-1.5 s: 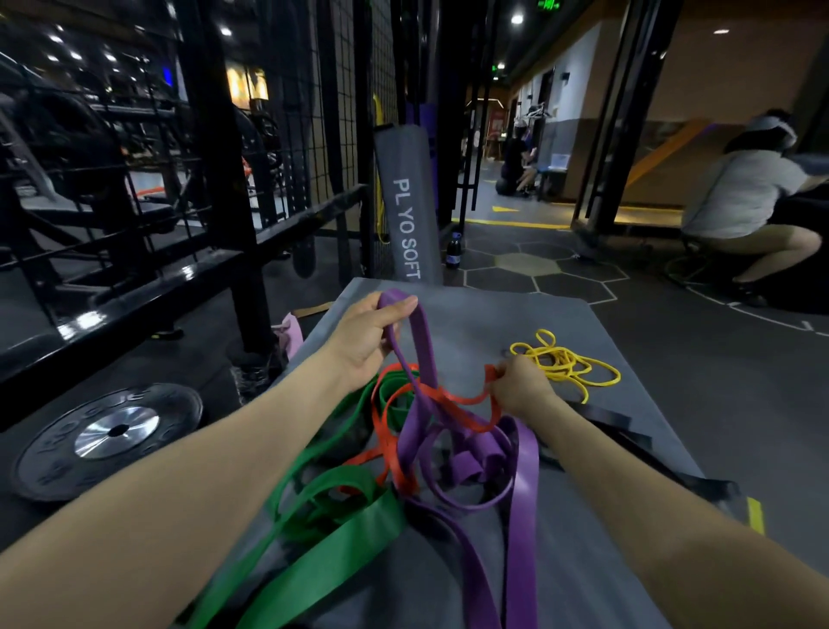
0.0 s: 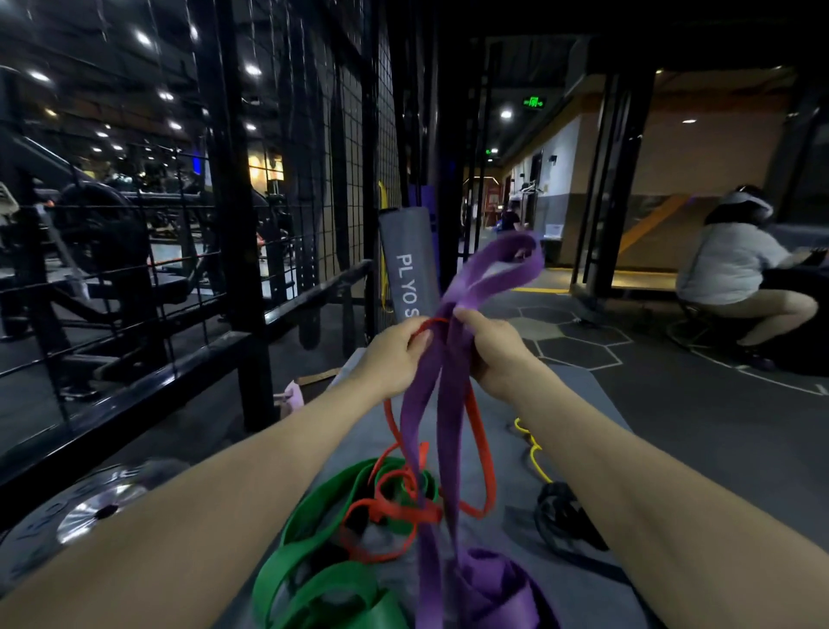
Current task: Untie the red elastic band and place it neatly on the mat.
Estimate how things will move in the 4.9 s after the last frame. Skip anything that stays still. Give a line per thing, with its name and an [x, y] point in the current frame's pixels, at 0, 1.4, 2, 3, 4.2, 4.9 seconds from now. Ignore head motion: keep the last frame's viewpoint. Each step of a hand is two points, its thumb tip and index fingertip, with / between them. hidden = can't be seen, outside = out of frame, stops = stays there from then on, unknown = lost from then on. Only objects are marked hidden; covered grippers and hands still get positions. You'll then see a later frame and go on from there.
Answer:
red elastic band: [402, 499] [418, 504] [429, 492] [369, 501] [350, 488] [320, 501]
purple elastic band: [451, 415] [490, 534] [475, 553] [451, 538] [444, 528] [442, 536]
left hand: [430, 328]/[439, 324] [497, 350]/[507, 364] [439, 465]/[430, 479] [309, 491]/[288, 460] [299, 476]/[282, 476] [399, 516]/[378, 493]
right hand: [450, 314]/[446, 324] [460, 437]/[454, 430] [491, 399]/[494, 407] [517, 425]/[511, 442] [481, 456]/[487, 449] [444, 457]/[448, 464]

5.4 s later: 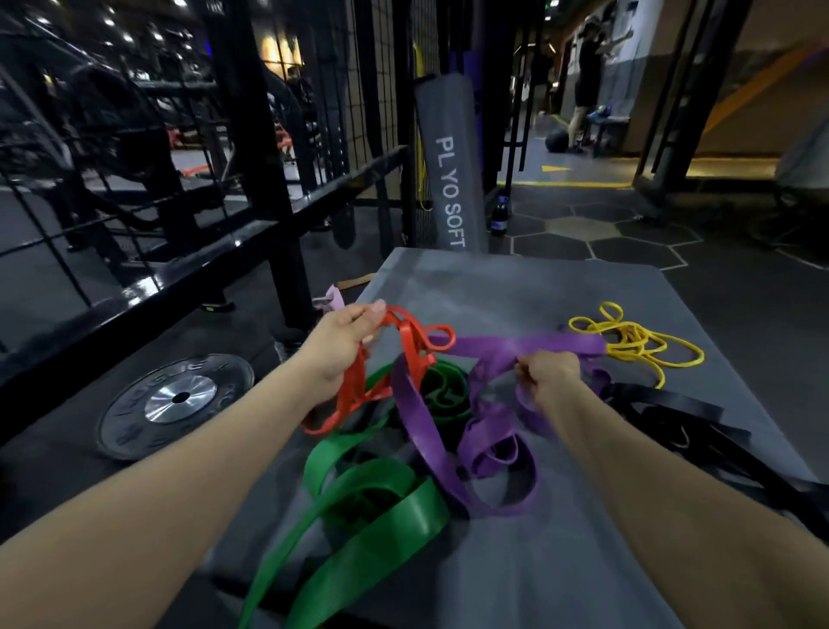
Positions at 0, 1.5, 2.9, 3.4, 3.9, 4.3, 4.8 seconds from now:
red elastic band: [395, 353] [396, 150] [446, 368] [458, 383] [467, 394] [472, 395] [450, 389]
purple elastic band: [486, 421] [530, 522] stops
left hand: [386, 301]/[391, 325] [295, 159]/[315, 189] [351, 298]/[361, 309] [426, 387]/[429, 405] [450, 398]/[423, 331] [450, 363]/[418, 353] [415, 321]/[403, 312]
right hand: [521, 354]/[515, 350] [452, 124]/[427, 121] [511, 313]/[528, 333] [515, 353]/[532, 359] [528, 364]/[544, 375] [513, 414]/[515, 393] [499, 322]/[483, 306]

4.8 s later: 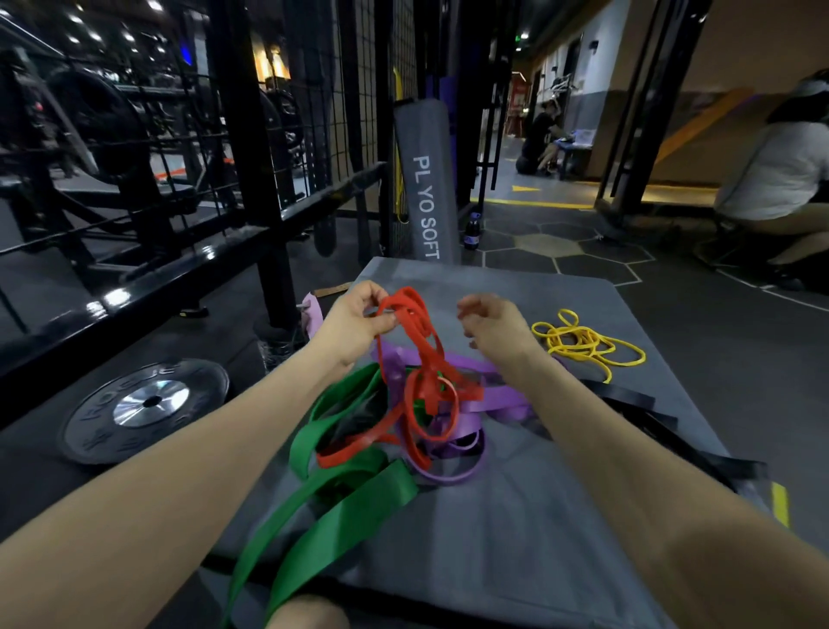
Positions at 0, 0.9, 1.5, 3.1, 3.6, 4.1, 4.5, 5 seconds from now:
red elastic band: [425, 376] [418, 354] [433, 370] [431, 415] [465, 394] [491, 466] [466, 472] [435, 468]
green elastic band: [343, 477] [343, 477] [343, 477] [343, 477] [343, 477] [343, 477] [343, 477] [355, 438]
left hand: [395, 318]/[385, 309] [359, 280]/[344, 288] [438, 222]/[439, 215] [361, 299]/[367, 301] [317, 309]/[319, 316] [356, 343]/[356, 345] [394, 399]/[378, 366] [377, 498]/[386, 439]
right hand: [468, 319]/[454, 307] [558, 220]/[557, 226] [469, 229]/[449, 242] [512, 263]/[506, 258] [645, 246]/[641, 263] [626, 384]/[627, 406] [491, 454]/[509, 441] [451, 484]/[462, 452]

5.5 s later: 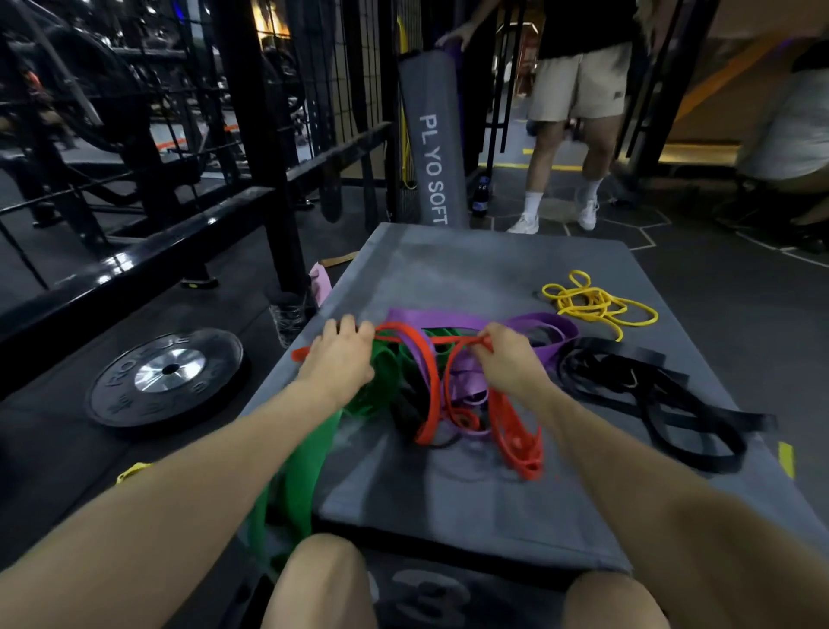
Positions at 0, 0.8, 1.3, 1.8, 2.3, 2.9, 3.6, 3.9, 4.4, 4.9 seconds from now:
red elastic band: [486, 402] [522, 344] [545, 304] [566, 325] [522, 300] [647, 326] [702, 370] [614, 271] [488, 237] [488, 282]
green elastic band: [343, 396] [400, 344] [427, 352] stops
left hand: [361, 367]/[357, 332] [408, 324]/[407, 293] [518, 330]/[523, 330] [443, 236]/[453, 231] [503, 225]/[512, 215] [573, 278]/[580, 290] [610, 343]/[624, 351] [567, 253]/[558, 255] [472, 228]/[471, 234] [468, 288]/[466, 279]
right hand: [474, 343]/[481, 348] [537, 261]/[540, 274] [603, 194]/[589, 202] [549, 249]/[552, 258] [508, 280]/[520, 281] [665, 260]/[673, 274] [718, 289]/[722, 289] [639, 201]/[640, 205] [505, 197]/[505, 199] [493, 275]/[518, 266]

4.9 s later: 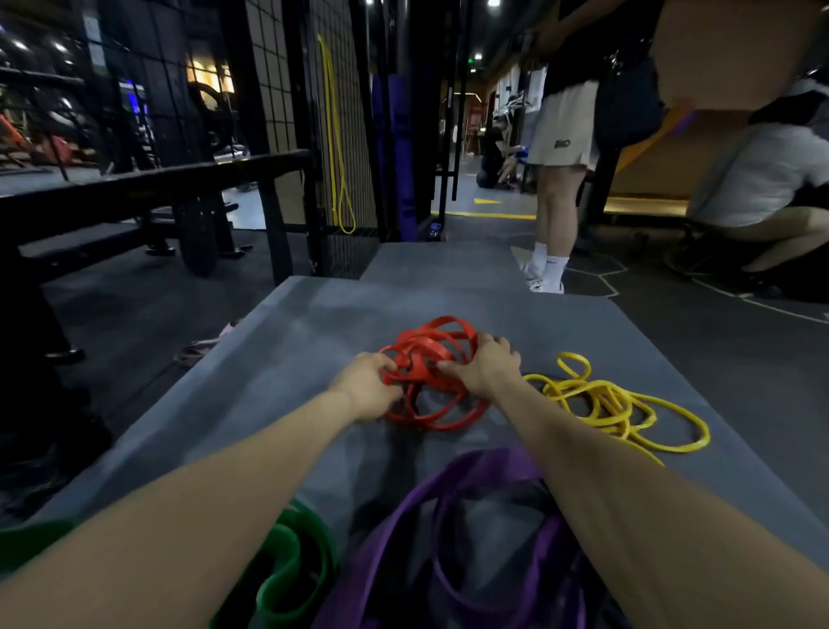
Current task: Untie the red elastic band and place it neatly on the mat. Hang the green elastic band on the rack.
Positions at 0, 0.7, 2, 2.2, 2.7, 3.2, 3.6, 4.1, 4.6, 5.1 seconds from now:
purple elastic band: [466, 532] outside outside outside outside stops
green elastic band: [285, 564] [285, 564] outside outside hidden hidden outside outside outside hidden
left hand: [396, 386]/[395, 367] [349, 603]/[336, 548] outside outside unknown
right hand: [438, 358]/[478, 340] [458, 534]/[479, 547] outside outside unknown

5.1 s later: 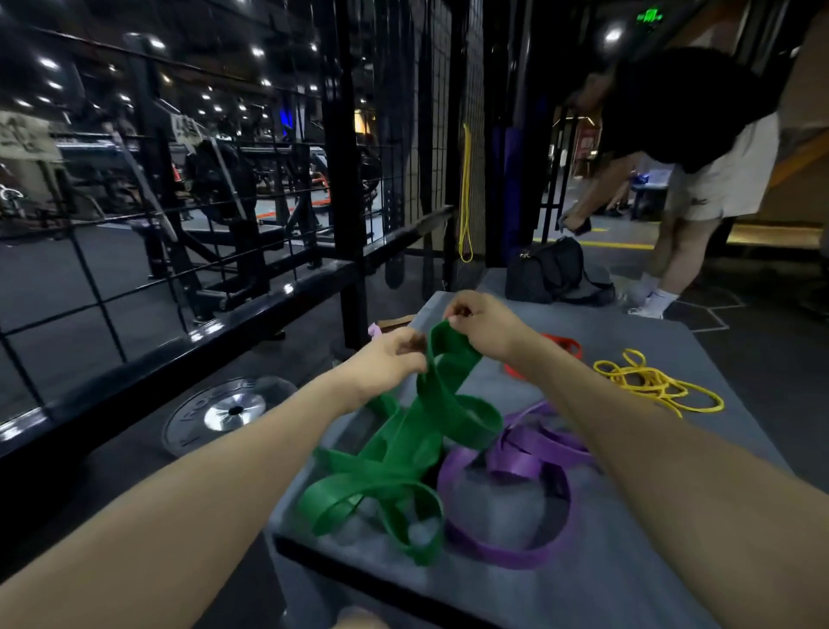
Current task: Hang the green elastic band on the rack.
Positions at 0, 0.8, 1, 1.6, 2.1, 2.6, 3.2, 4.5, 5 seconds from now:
green elastic band: [408, 441] [401, 334] [378, 217] outside hidden hidden hidden hidden hidden
left hand: [429, 368]/[436, 352] [384, 254]/[382, 261] [347, 138]/[346, 148] outside unknown
right hand: [456, 316]/[447, 324] [398, 268]/[402, 252] [361, 151]/[368, 133] outside unknown

